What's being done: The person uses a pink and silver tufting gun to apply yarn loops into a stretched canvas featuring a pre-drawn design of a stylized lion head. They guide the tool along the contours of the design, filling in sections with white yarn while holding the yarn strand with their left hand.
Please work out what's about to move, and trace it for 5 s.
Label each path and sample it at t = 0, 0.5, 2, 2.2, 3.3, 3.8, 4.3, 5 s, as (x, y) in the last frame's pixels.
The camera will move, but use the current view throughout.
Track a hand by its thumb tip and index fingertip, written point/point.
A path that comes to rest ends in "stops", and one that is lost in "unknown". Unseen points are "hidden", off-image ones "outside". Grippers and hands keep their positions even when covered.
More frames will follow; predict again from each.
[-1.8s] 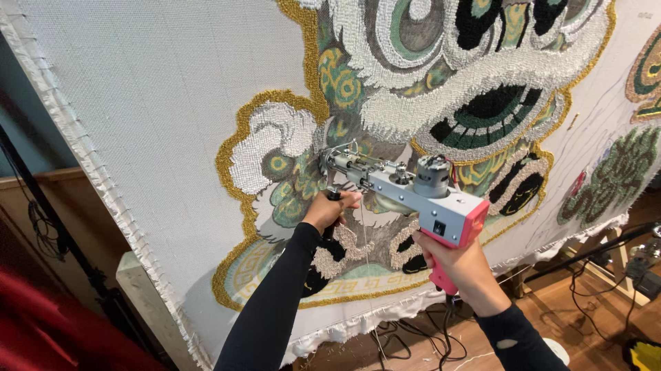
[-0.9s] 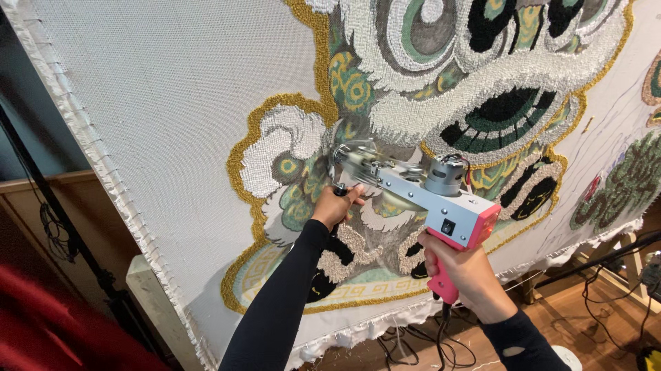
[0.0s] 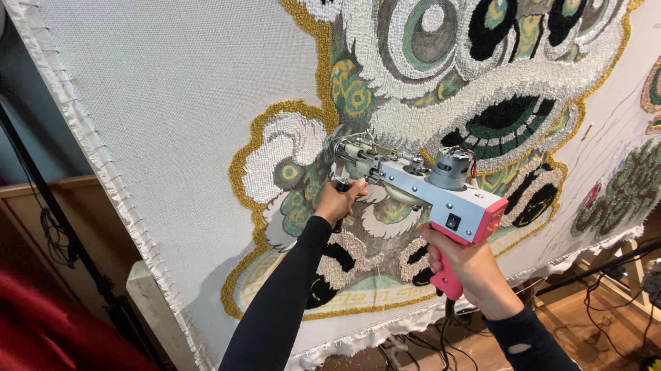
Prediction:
pink and silver tufting gun: (433, 193) (435, 188) (476, 192) (490, 200) (463, 228) (449, 218) (435, 212) (436, 207)
white yarn strand: (373, 237) (372, 237) (391, 251) (396, 263) (377, 277) (376, 273) (364, 259) (358, 257)
left hand: (362, 180)/(364, 188) (362, 175)/(363, 184) (394, 184)/(395, 185) (402, 192)/(402, 197) (386, 217)/(383, 219) (379, 211)/(376, 211) (373, 208)/(371, 214) (370, 208)/(365, 215)
right hand: (426, 235)/(422, 234) (427, 230)/(432, 236) (482, 242)/(466, 228) (496, 253)/(477, 238) (464, 278)/(448, 268) (451, 266)/(438, 259) (439, 260)/(426, 250) (443, 249)/(429, 246)

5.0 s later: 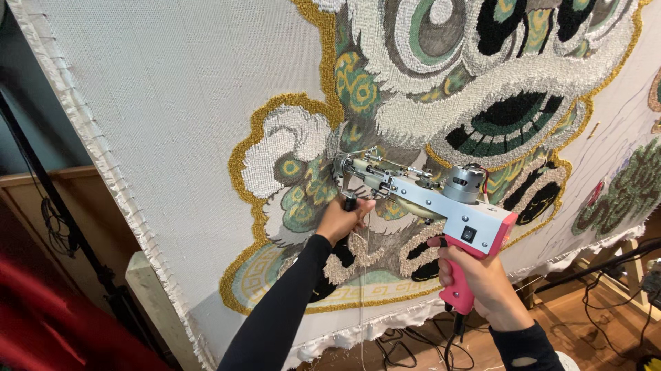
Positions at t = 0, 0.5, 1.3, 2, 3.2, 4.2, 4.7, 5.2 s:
pink and silver tufting gun: (441, 204) (434, 206) (435, 196) (441, 189) (451, 179) (501, 232) (493, 254) (488, 264)
white yarn strand: (362, 258) (385, 258) (385, 258) (385, 258) (385, 258) (443, 279) (423, 298) (407, 303)
left hand: (373, 203)/(368, 210) (336, 202)/(327, 197) (334, 194)/(324, 186) (337, 188)/(327, 180) (347, 177)/(338, 177) (419, 217)/(413, 209) (410, 237)/(403, 224) (401, 253)/(399, 250)
right hand: (447, 248)/(433, 244) (435, 247)/(429, 247) (433, 238)/(424, 237) (439, 233)/(431, 231) (448, 223)/(433, 216) (508, 289)/(488, 270) (503, 307)/(483, 294) (497, 316)/(477, 305)

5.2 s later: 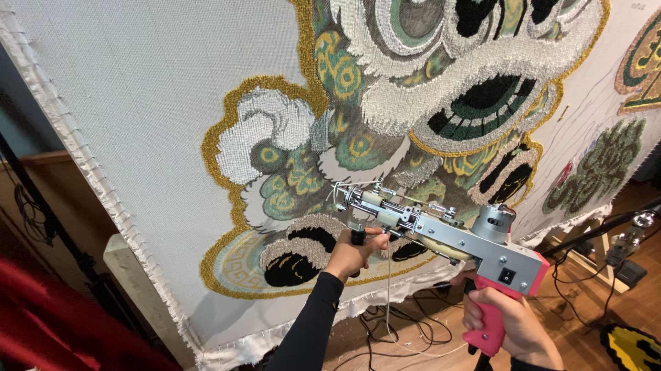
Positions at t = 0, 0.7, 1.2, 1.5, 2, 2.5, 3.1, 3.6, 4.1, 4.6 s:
pink and silver tufting gun: (468, 244) (461, 239) (451, 234) (450, 229) (448, 204) (386, 206) (375, 238) (364, 258) (355, 274) (354, 233)
white yarn strand: (389, 283) (371, 289) (363, 293) (359, 297) (371, 293) (477, 272) (366, 134) (286, 132) (304, 179) (360, 189)
left hand: (385, 236)/(383, 234) (374, 243)/(378, 248) (367, 248)/(372, 247) (369, 248)/(373, 249) (365, 240)/(375, 239) (321, 245)/(332, 245) (305, 268)/(312, 272) (291, 278)/(296, 282) (281, 289)/(280, 291) (283, 266)/(288, 263)
right hand: (476, 294)/(457, 284) (479, 286)/(459, 277) (473, 278)/(467, 279) (474, 273)/(447, 265) (393, 335)/(399, 339) (599, 234)/(615, 244) (443, 39)/(434, 53) (399, 47)/(403, 59) (376, 100)/(375, 104) (425, 166)/(425, 166)

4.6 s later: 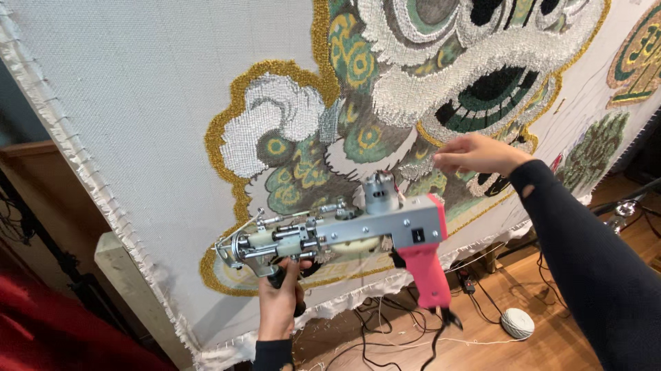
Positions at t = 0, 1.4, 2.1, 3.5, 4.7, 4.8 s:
pink and silver tufting gun: (366, 228) (474, 188) (477, 191) (436, 183) (440, 182) (443, 182)
white yarn strand: (413, 180) (364, 271) (361, 269) (349, 241) (359, 231) (359, 231)
left hand: (293, 262)/(298, 259) (383, 201)/(373, 194) (391, 199)/(377, 201) (363, 173)/(352, 186) stops
right hand: (437, 160)/(434, 160) (498, 217)/(487, 229) (501, 222)/(492, 234) (445, 218)/(439, 227) (448, 216)/(438, 226) (450, 216)/(437, 224)

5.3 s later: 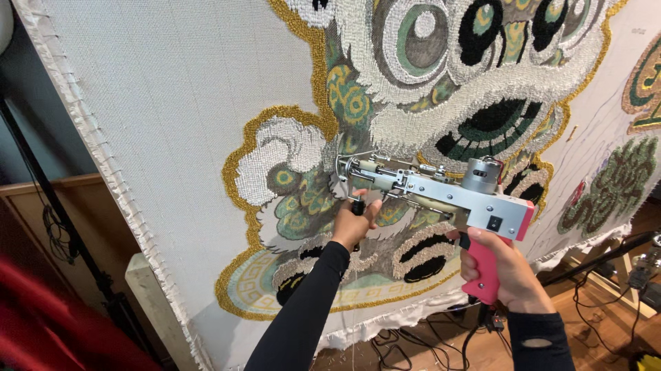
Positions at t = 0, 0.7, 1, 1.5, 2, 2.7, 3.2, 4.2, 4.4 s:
pink and silver tufting gun: (454, 197) (473, 213) (458, 213) (451, 206) (430, 198) (426, 199) (429, 201) (475, 216) (469, 219)
white yarn strand: (357, 273) (376, 292) (360, 289) (359, 284) (353, 269) (357, 256) (357, 259) (374, 276) (375, 276)
left hand: (378, 203)/(367, 193) (381, 222)/(384, 224) (367, 225)/(374, 226) (362, 221)/(360, 222) (362, 206)/(357, 213) (361, 194)/(356, 197) (360, 195)/(357, 192) (391, 216)/(391, 220) (388, 217)/(390, 219)
right hand: (472, 233)/(455, 237) (492, 246)/(462, 251) (477, 244)/(448, 250) (467, 235)/(442, 244) (440, 229)/(426, 236) (430, 227)/(425, 240) (434, 229)/(427, 241) (494, 252)/(465, 253) (491, 255)/(464, 257)

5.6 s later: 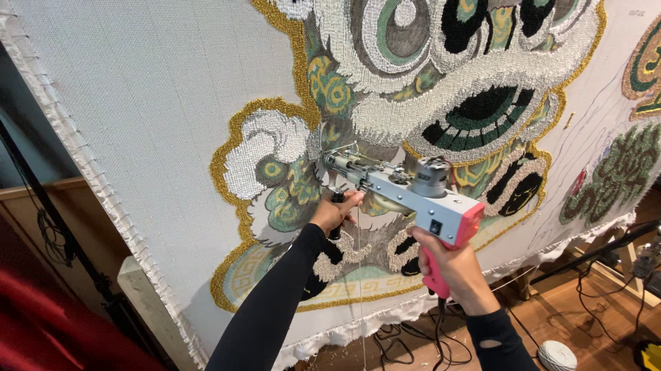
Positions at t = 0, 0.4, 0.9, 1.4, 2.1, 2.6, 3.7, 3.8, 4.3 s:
pink and silver tufting gun: (416, 201) (410, 205) (415, 204) (447, 201) (474, 208) (457, 206) (420, 196) (416, 196) (412, 201)
white yarn strand: (358, 253) (354, 251) (362, 248) (370, 257) (384, 268) (372, 273) (362, 248) stops
left hand: (361, 196)/(359, 196) (360, 194)/(356, 192) (358, 192)/(357, 188) (373, 198)/(375, 196) (387, 212)/(388, 215) (378, 216)/(381, 222) (363, 191)/(363, 197) (361, 189)/(363, 194) (359, 188)/(363, 190)
right hand: (418, 235)/(416, 240) (409, 238)/(417, 253) (413, 236)/(421, 255) (459, 234)/(441, 233) (490, 244)/(462, 243) (477, 242)/(453, 243) (425, 228)/(425, 236) (421, 227)/(423, 236) (416, 230)/(424, 236)

